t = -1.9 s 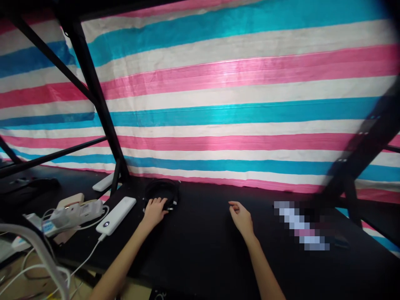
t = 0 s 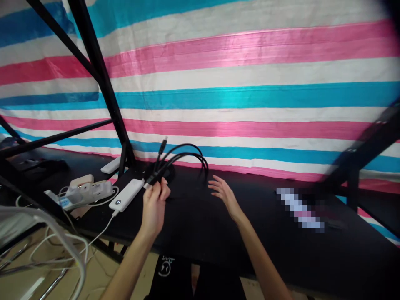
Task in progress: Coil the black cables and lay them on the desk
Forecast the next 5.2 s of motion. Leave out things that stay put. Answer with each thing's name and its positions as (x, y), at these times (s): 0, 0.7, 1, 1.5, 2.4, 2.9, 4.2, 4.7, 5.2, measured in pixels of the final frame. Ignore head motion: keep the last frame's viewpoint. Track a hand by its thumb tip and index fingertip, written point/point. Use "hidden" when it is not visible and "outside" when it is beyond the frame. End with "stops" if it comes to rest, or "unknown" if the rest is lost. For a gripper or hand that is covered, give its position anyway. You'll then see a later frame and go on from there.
black cable: (178, 165) (213, 214) (232, 201) (250, 219) (272, 291) (250, 240) (231, 257) (253, 265) (247, 230)
left hand: (161, 179)/(165, 182) (168, 224)/(180, 219) (167, 205)/(167, 216) (133, 194)/(130, 204) (135, 196)/(136, 205) (227, 244)/(235, 268) (142, 195)/(142, 202) (138, 192)/(142, 200) (184, 202)/(181, 185)
right hand: (221, 181)/(212, 177) (242, 197)/(234, 200) unknown

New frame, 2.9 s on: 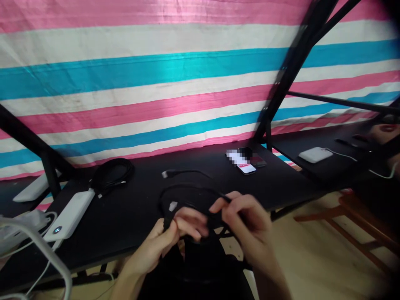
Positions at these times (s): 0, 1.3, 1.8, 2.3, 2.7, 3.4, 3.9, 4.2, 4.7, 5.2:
black cable: (194, 208) (195, 223) (212, 220) (197, 198) (172, 197) (163, 210) (169, 232) (185, 212) (188, 215) (184, 212)
left hand: (177, 220)/(187, 237) (80, 212)/(82, 219) (72, 211)/(81, 218) (136, 198)/(132, 181) (156, 199)/(162, 188) (144, 204)/(155, 194) (146, 201)/(169, 199) (133, 187)/(155, 186) (149, 199)/(162, 200) (171, 215)/(183, 204)

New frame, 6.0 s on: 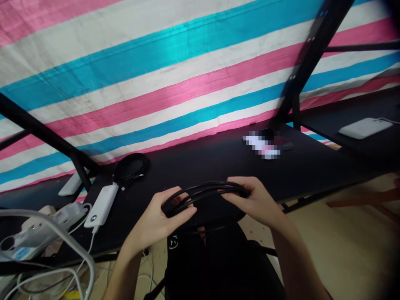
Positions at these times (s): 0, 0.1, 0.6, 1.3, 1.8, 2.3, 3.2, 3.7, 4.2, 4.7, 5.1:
black cable: (205, 200) (204, 205) (196, 189) (197, 187) (191, 194) (191, 199) (195, 214) (190, 216) (187, 193) (187, 193) (201, 192)
left hand: (194, 207)/(190, 209) (198, 206)/(189, 215) (173, 168)/(155, 178) (153, 180)/(150, 198) (176, 192)/(166, 209) (158, 181)/(145, 212) (180, 178)/(163, 213) (195, 198)/(189, 219) (147, 178)/(146, 199) (144, 173)/(151, 185) (157, 177)/(161, 187)
right hand: (219, 192)/(234, 201) (214, 198)/(229, 208) (211, 165)/(202, 156) (226, 152)/(220, 164) (205, 178)/(198, 169) (209, 176)/(197, 176) (186, 204)/(195, 195) (197, 198)/(198, 204) (206, 175)/(211, 180) (216, 176)/(216, 186) (236, 174)/(238, 192)

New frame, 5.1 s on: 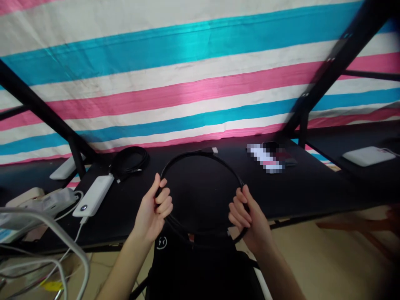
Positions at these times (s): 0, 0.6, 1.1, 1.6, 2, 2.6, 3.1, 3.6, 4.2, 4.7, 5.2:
black cable: (202, 198) (190, 212) (181, 203) (164, 172) (178, 177) (203, 204) (208, 206) (203, 212) (200, 218) (211, 216) (208, 200)
left hand: (158, 175)/(161, 187) (156, 198)/(152, 209) (151, 193)/(155, 194) (128, 174)/(138, 182) (140, 182)/(149, 189) (176, 203)/(174, 201) (176, 187)/(180, 174) (187, 203)/(186, 200) (170, 200)/(176, 209) (188, 198)/(179, 179) (178, 200)/(180, 196)
right hand: (242, 186)/(241, 204) (224, 182)/(222, 196) (212, 177)/(211, 188) (224, 152)/(214, 152) (198, 185)/(203, 175) (231, 184)/(223, 188) (225, 190)/(224, 184) (230, 190)/(224, 202) (241, 178)/(230, 189) (230, 191)/(229, 191) (248, 186)/(241, 186)

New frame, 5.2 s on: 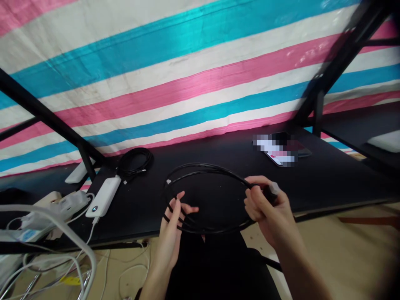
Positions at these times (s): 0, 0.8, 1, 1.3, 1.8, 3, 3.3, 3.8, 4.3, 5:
black cable: (209, 198) (195, 197) (200, 206) (209, 216) (214, 220) (211, 214) (179, 188) (203, 190) (198, 159) (194, 150)
left hand: (179, 200)/(183, 195) (189, 204)/(178, 220) (180, 204)/(169, 225) (181, 209)/(184, 219) (182, 220)/(185, 233) (189, 206)/(181, 228) (134, 195)/(141, 218) (180, 186)/(177, 197) (186, 161)/(177, 157) (153, 160)/(149, 156)
right hand: (249, 183)/(243, 182) (209, 202)/(211, 166) (210, 196)/(210, 184) (220, 198)/(212, 192) (227, 205)/(220, 198) (219, 194)/(215, 189) (253, 183)/(251, 169) (228, 179)/(222, 181) (211, 150)/(213, 149) (215, 146)/(217, 140)

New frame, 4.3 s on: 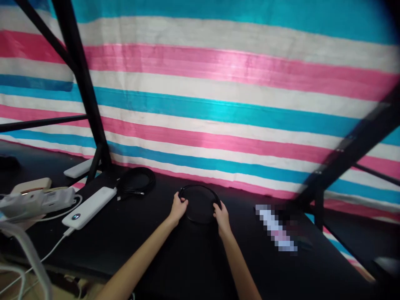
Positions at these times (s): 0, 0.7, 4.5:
black cable: (199, 204) (199, 194) (199, 194)
black cable: hidden (135, 181) (222, 258)
left hand: (186, 200)/(179, 191) (155, 185)/(153, 179) (83, 168)/(96, 174)
right hand: (213, 200)/(215, 199) (218, 197)/(222, 191) (279, 282)/(277, 275)

